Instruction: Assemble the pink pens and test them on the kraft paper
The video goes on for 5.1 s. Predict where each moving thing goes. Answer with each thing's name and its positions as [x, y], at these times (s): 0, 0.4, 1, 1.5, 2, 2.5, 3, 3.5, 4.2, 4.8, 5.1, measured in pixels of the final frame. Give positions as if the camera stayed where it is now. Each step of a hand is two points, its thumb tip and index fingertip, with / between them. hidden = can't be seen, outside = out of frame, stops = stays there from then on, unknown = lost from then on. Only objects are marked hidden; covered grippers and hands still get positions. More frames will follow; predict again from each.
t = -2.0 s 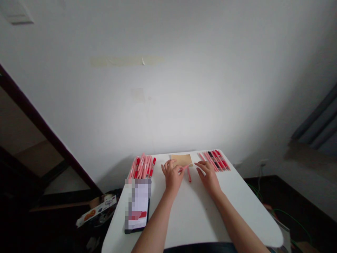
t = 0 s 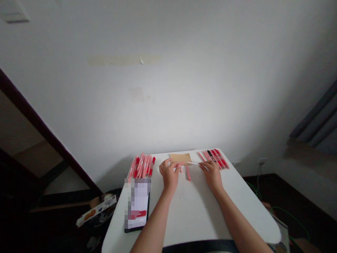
left hand: [179, 166]/[178, 164] [179, 165]/[178, 163] [176, 164]/[175, 164] [173, 167]/[172, 168] [174, 169]/[172, 168] [174, 168]/[172, 167] [180, 168]/[180, 163] [179, 167]/[180, 165] [178, 170]/[177, 170] stops

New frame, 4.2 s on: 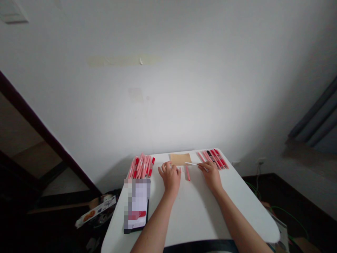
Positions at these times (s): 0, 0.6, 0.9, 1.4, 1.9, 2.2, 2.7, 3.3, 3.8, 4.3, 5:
white pen refill: [193, 164] [193, 164] [193, 164] [191, 165] [188, 167] [188, 167] [185, 164] [177, 166] stops
left hand: [178, 170]/[177, 170] [177, 171]/[176, 170] [177, 170]/[176, 170] [180, 169]/[179, 166] [182, 169]/[182, 168] [182, 170]/[183, 168] [178, 169]/[178, 169] [175, 173]/[175, 169] [176, 176]/[175, 170] [176, 175]/[175, 169] [168, 171]/[168, 169]
right hand: [199, 165]/[197, 165] [199, 165]/[198, 165] [199, 165]/[197, 165] [199, 166]/[196, 166] [197, 167]/[194, 166] [197, 167]/[195, 166] [198, 166]/[196, 161] [198, 166]/[196, 163] [198, 166]/[196, 164] [198, 166]/[196, 165] [195, 172]/[190, 170]

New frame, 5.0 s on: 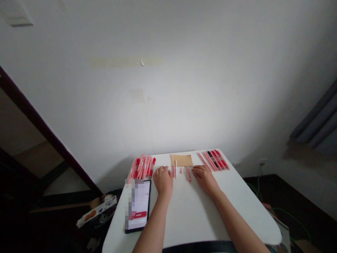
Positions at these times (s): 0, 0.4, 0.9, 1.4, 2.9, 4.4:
pink pen barrel: [173, 171] [173, 171] [173, 171] [173, 171] hidden [183, 170]
small pink pen tip: [181, 171] [181, 171] [181, 171] [181, 171] hidden [192, 168]
left hand: [168, 171]/[168, 170] [168, 172]/[169, 170] [168, 172]/[169, 170] [169, 172]/[169, 170] [181, 172]/[181, 171] [184, 171]/[184, 170]
right hand: [195, 173]/[190, 171] [195, 170]/[192, 169] [187, 172]/[185, 167] [187, 172]/[184, 169] [195, 173]/[194, 169] [194, 169]/[193, 168]

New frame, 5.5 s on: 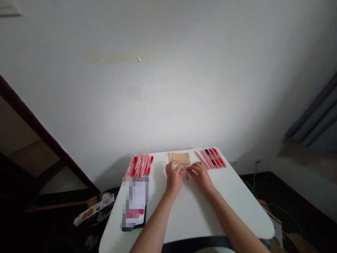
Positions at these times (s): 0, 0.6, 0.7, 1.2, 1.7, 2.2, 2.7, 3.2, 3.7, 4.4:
pink pen cap: [187, 174] [187, 174] [187, 174] [187, 174] [187, 174] [187, 174] [188, 175] [187, 172] [189, 168] [188, 167]

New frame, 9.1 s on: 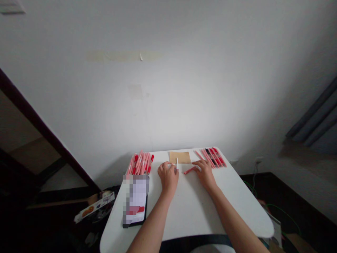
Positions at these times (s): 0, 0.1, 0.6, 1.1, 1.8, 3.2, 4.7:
white pen refill: [177, 164] [178, 164] [180, 164] [182, 165] [184, 165] stops
left hand: [176, 170]/[176, 168] [176, 170]/[176, 169] [176, 169]/[177, 170] [183, 171]/[183, 172] [184, 170]/[184, 171] [174, 170]/[175, 166] [174, 170]/[175, 169]

